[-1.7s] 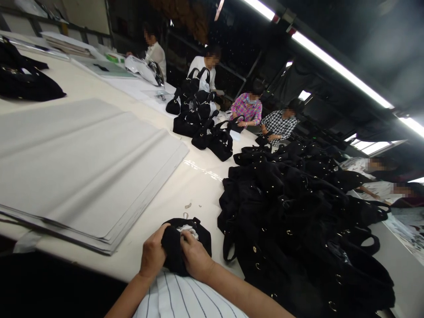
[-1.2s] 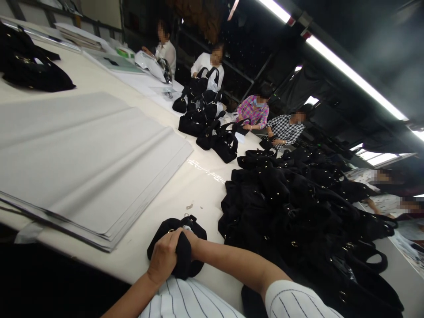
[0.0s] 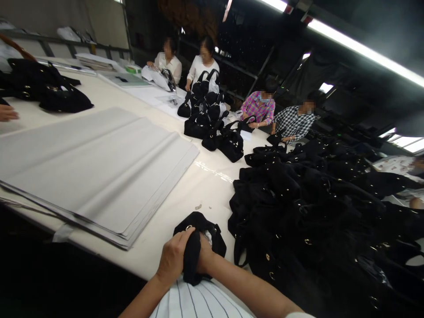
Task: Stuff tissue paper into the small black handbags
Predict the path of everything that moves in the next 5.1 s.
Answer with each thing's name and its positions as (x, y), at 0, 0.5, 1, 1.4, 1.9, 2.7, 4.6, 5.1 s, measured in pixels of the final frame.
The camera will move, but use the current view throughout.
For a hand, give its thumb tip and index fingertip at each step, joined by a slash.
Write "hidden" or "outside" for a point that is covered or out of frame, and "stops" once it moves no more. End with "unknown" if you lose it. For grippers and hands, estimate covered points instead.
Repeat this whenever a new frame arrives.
small black handbag: (198, 246) (199, 245) (197, 243) (198, 244) (194, 249) (202, 244) (214, 248) (210, 247)
crumpled tissue paper wad: (207, 237) (211, 239) (200, 228) (202, 233) (195, 246) (203, 235) hidden hidden
left hand: (185, 239)/(194, 227) (193, 245)/(204, 234) (177, 234)/(184, 223) (185, 232)/(202, 226) (199, 232)/(204, 218) (199, 228)/(193, 219) (213, 241)/(205, 241) (207, 233)/(198, 234)
right hand: (183, 250)/(180, 248) (190, 249)/(186, 242) (196, 244)/(190, 244) (204, 239)/(210, 230) (206, 239)/(204, 234) (228, 239)/(224, 235) unknown

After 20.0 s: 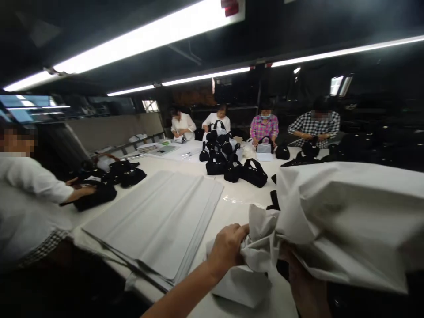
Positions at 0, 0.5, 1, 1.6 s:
large white tissue paper sheet: (305, 231) (273, 248) (340, 315) outside
left hand: (247, 249)/(249, 234) (259, 256)/(258, 254) (296, 297)/(303, 301) (233, 246)/(238, 236)
right hand: (280, 244)/(282, 233) (267, 292)/(264, 242) outside/(315, 290) (306, 279)/(316, 262)

